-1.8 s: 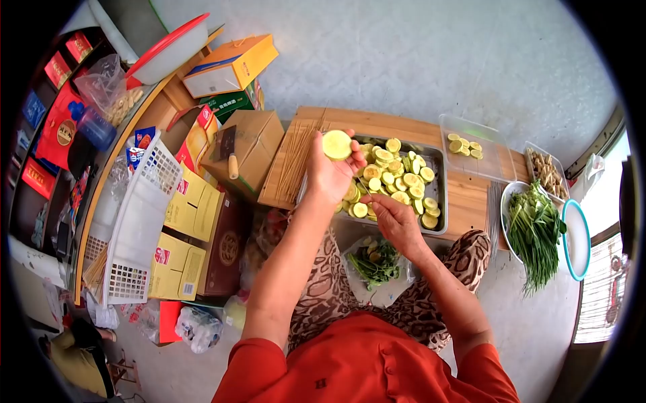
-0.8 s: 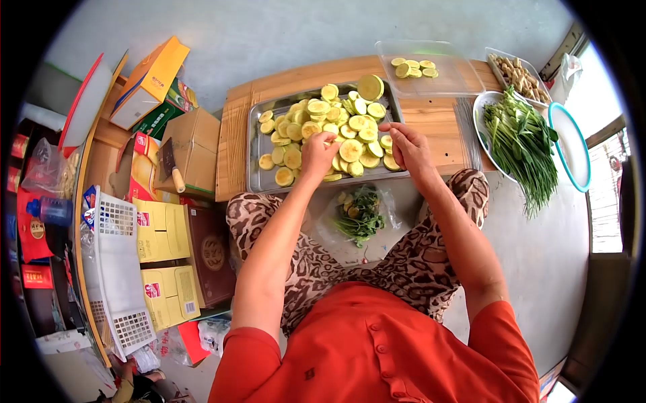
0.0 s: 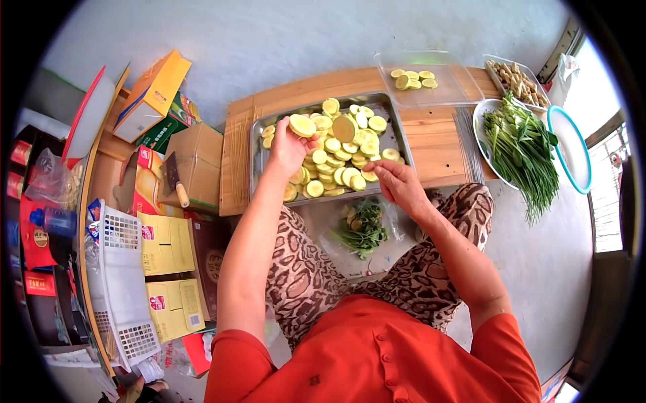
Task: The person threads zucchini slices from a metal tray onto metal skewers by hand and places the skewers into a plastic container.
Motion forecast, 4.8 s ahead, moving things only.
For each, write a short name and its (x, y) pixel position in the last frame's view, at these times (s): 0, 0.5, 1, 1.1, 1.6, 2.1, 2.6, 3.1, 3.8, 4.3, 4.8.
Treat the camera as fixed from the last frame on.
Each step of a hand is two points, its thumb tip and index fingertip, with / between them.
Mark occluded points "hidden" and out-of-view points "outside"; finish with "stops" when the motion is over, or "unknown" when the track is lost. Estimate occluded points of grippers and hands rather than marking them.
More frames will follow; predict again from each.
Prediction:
zucchini slice: (344, 128) (305, 161) (302, 162) (301, 162) (299, 163) (298, 164) (299, 163) (297, 156) (291, 162) (291, 159) (298, 164)
zucchini slice: (302, 126) (268, 136) (266, 137) (267, 137) (264, 138) (265, 137) (269, 138) (282, 140) (267, 140) (273, 142) (282, 145)
thin metal skewer: (359, 156) (326, 184) (322, 185) (322, 185) (319, 187) (317, 187) (318, 187) (316, 181) (311, 187) (309, 184) (311, 181)
left hand: (288, 117)/(308, 117) (253, 135)/(277, 127) (258, 134)/(274, 124) (259, 134)/(275, 125) (257, 135)/(272, 124) (258, 135)/(272, 124) (260, 135)/(274, 125) (269, 135)/(288, 128) (254, 136)/(275, 125) (264, 135)/(281, 127) (271, 140)/(291, 131)
right hand: (378, 169)/(366, 174) (346, 193)/(338, 196) (343, 194)/(334, 198) (343, 194)/(334, 198) (340, 194)/(331, 199) (339, 195)/(329, 203) (338, 194)/(327, 202) (334, 189)/(323, 198) (329, 193)/(318, 201) (326, 190)/(317, 196) (320, 182)/(309, 190)

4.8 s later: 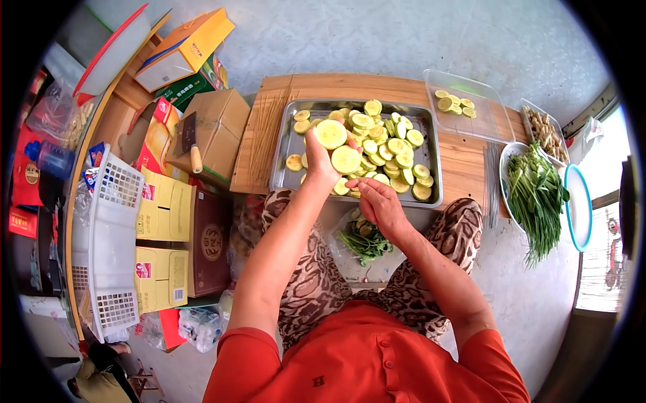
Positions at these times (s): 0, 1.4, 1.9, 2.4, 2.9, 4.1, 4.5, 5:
zucchini slice: (345, 159) (341, 157) (349, 152) (347, 154) (322, 149) (461, 105) (458, 108) hidden
zucchini slice: (330, 134) (326, 131) (335, 127) (332, 129) (303, 129) (451, 101) stops
thin metal skewer: (354, 179) (350, 179) (357, 175) (355, 176) (344, 181) (475, 121) (471, 118) hidden
left hand: (319, 126)/(343, 122) (301, 125)/(341, 128) (350, 137)/(346, 126) (348, 143)/(345, 127) (321, 139)/(310, 124) (320, 128)/(327, 127) (322, 127)/(330, 126) (307, 129)/(313, 123)
right hand: (364, 184)/(349, 189) (358, 186)/(344, 189) (362, 183)/(351, 184) (360, 187)/(351, 184) (358, 198)/(352, 197) (482, 125)/(477, 125) (468, 131)/(468, 131) (488, 172)/(489, 174)

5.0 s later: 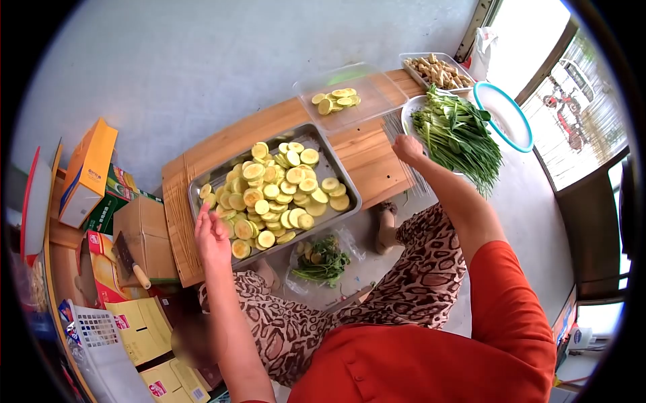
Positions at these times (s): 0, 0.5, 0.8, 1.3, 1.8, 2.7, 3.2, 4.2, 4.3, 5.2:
thin metal skewer: hidden (401, 158) (398, 156) (291, 216) (281, 237) (287, 206) (285, 209) (288, 210) (288, 210) (303, 196)
left hand: (204, 214)/(208, 204) (212, 207)/(221, 203) (214, 207)/(222, 202) (233, 204)/(244, 197) (251, 211)/(261, 208) (242, 203)/(250, 199) (239, 204)/(248, 200) (241, 205)/(248, 200) (241, 205)/(247, 199) (266, 173)/(249, 159)
right hand: (395, 145)/(398, 146) (402, 170)/(404, 168) (399, 165)/(401, 168) (324, 232)/(328, 233) (301, 256)/(303, 255) (315, 204)/(316, 208) (315, 209)/(316, 213) (315, 211)/(317, 214) (316, 209)/(317, 214) (317, 204)/(316, 208)

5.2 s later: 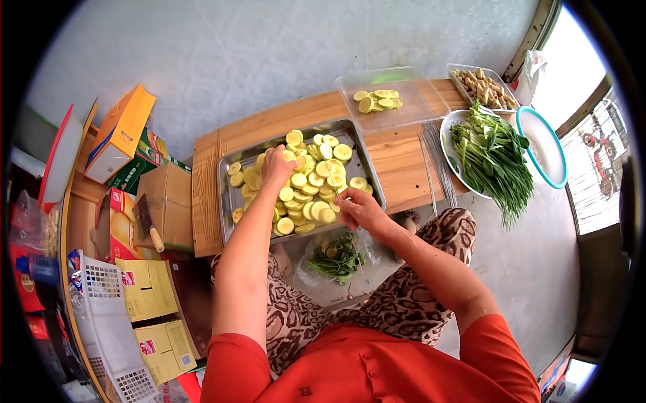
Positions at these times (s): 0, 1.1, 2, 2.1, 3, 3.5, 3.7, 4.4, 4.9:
thin metal skewer: (327, 191) (255, 229) (257, 226) (257, 226) (256, 226) (255, 224) (257, 222) (263, 217) (261, 219)
large zucchini slice: (288, 156) (221, 197) (229, 196) (229, 196) (230, 197) (234, 195) stops
left hand: (296, 161)/(281, 145) (203, 194)/(230, 184) (212, 192)/(236, 182) (212, 191)/(237, 182) (215, 193)/(237, 184) (218, 190)/(242, 184) (222, 188)/(247, 183) (228, 188)/(256, 184) (221, 189)/(247, 181)
right hand: (340, 202)/(338, 205) (285, 241)/(278, 243) (282, 240)/(277, 240) (282, 239)/(276, 240) (279, 240)/(275, 240) (276, 236)/(271, 238) (274, 232)/(269, 235) (271, 225)/(268, 225) (275, 225)/(272, 229)

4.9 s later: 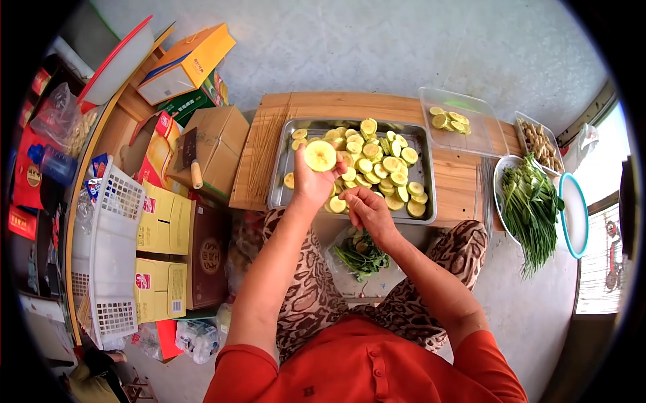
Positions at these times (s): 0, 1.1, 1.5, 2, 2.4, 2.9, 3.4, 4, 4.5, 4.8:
thin metal skewer: (337, 185) (396, 158) (405, 168) (402, 182) (368, 204) (359, 206) (355, 206) (355, 205) (349, 197) (345, 197)
large zucchini slice: (320, 155) (391, 134) (399, 144) (393, 157) (354, 182) (346, 182) (343, 182) (343, 180) (336, 172) (333, 172)
zucchini slice: hidden hidden hidden (332, 159) (319, 143) (312, 144) (311, 144) (316, 145) stops
left hand: (303, 143)/(333, 145) (297, 142)/(309, 145) (331, 185)/(327, 167) (338, 161)/(331, 159) (307, 138)/(325, 137) (302, 141)/(322, 135) (302, 142)/(321, 134) (307, 141)/(327, 134) (311, 144)/(332, 138) (311, 144)/(330, 138)
right hand: (350, 196)/(343, 199) (405, 168)/(397, 172) (413, 176)/(406, 181) (409, 187)/(401, 193) (379, 212)/(375, 216) (371, 211)/(365, 217) (370, 211)/(363, 218) (370, 207)/(362, 214) (361, 201)/(354, 206) (357, 199)/(349, 207)

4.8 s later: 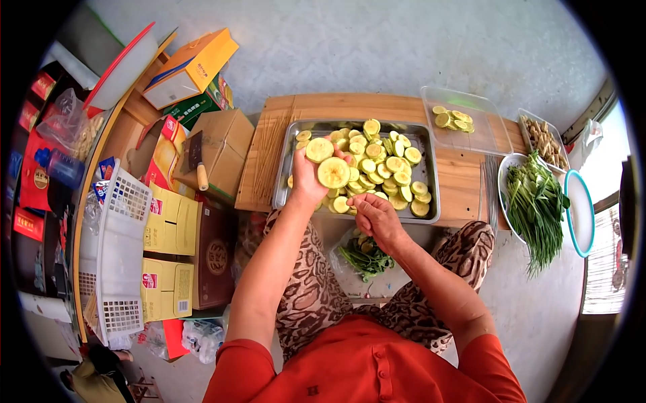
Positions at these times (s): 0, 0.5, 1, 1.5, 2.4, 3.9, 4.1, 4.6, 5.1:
thin metal skewer: (346, 196) (342, 197) (342, 196) (341, 195) (341, 195) (428, 148) (465, 140) (462, 137) hidden
large zucchini slice: (333, 172) (331, 175) (331, 174) (331, 174) (333, 176) (413, 124) (458, 116) (457, 120) (459, 122)
zucchini slice: (319, 150) (318, 151) (318, 151) (318, 150) (320, 151) (398, 108) (450, 103) (444, 119) (446, 119)
right hand: (357, 199)/(349, 206) (352, 199)/(345, 205) (351, 197)/(344, 203) (351, 197)/(343, 203) (351, 193)/(343, 200) (440, 161)/(433, 165) (472, 147)/(465, 150) (466, 138)/(463, 142) (489, 172)/(490, 176)

